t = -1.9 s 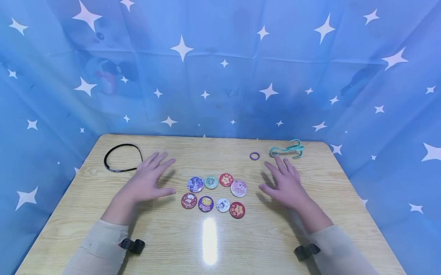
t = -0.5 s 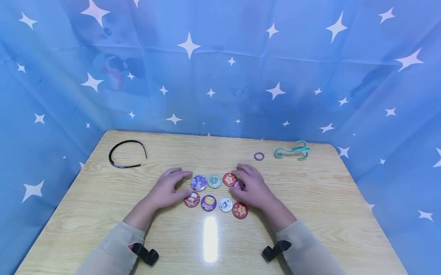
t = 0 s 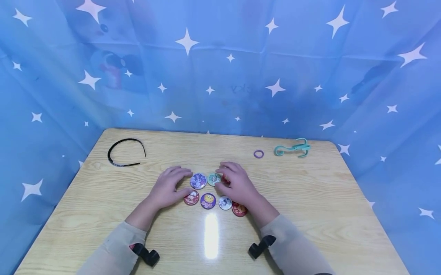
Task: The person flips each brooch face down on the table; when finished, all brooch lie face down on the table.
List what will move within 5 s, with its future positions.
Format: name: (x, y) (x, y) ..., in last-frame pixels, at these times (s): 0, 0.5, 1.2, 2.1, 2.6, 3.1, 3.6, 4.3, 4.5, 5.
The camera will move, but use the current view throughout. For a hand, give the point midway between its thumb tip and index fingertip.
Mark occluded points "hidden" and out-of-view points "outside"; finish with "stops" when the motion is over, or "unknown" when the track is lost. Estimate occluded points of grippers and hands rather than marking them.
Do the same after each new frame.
right hand: (221, 178) (209, 177) (206, 179) (207, 179) (207, 178) (208, 177) (208, 177) (209, 181) stops

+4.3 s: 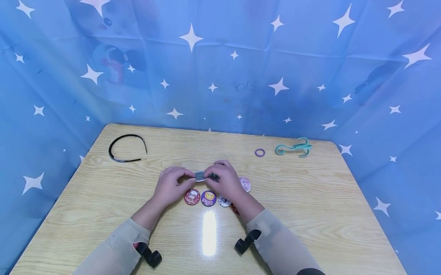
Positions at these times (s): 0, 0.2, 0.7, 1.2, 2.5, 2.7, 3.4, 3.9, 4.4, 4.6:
left hand: (200, 179) (200, 181) (199, 181) (199, 181) (216, 180) (217, 178) stops
right hand: (210, 178) (209, 179) (208, 181) (208, 180) (223, 175) stops

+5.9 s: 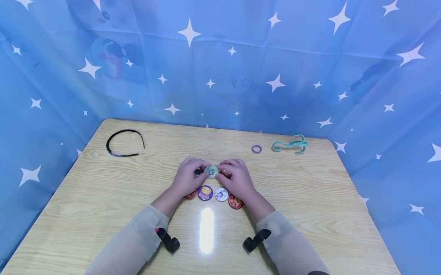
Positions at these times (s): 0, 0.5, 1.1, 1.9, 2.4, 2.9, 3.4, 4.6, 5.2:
left hand: (214, 170) (215, 170) (215, 175) (214, 178) (215, 178) (215, 178) (215, 177) (231, 171) (230, 171)
right hand: (221, 171) (222, 173) (223, 174) (224, 174) (224, 174) (228, 174) (239, 177) (242, 174) (237, 174)

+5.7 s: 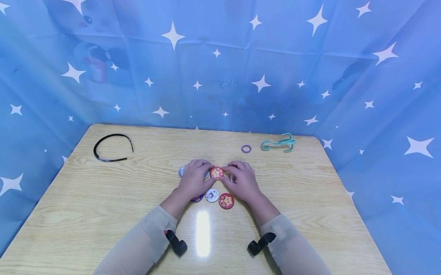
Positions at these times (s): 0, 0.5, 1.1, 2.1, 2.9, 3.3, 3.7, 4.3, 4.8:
right hand: (227, 174) (227, 174) (228, 174) (229, 175) (229, 175) (230, 176) (230, 176) (246, 179) (245, 178)

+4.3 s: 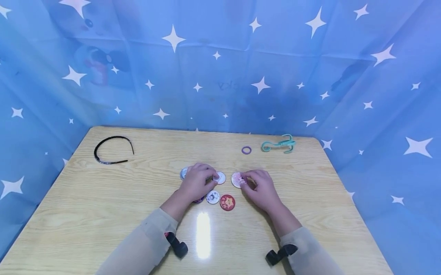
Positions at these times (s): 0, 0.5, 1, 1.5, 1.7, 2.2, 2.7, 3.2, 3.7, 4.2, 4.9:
left hand: (223, 181) (223, 180) (232, 176) (240, 177) (240, 177) (239, 177) (239, 177) stops

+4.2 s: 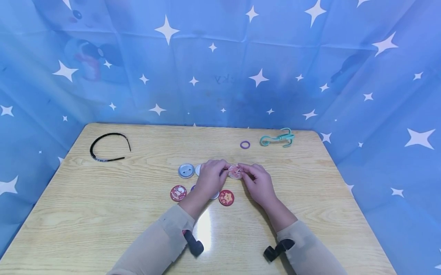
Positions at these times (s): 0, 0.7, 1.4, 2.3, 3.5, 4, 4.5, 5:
left hand: (235, 169) (236, 170) (237, 174) (238, 176) (238, 177) (227, 180) (198, 185) (177, 185)
right hand: (246, 170) (246, 171) (246, 175) (241, 178) (242, 175) (240, 175) (226, 176) (195, 188)

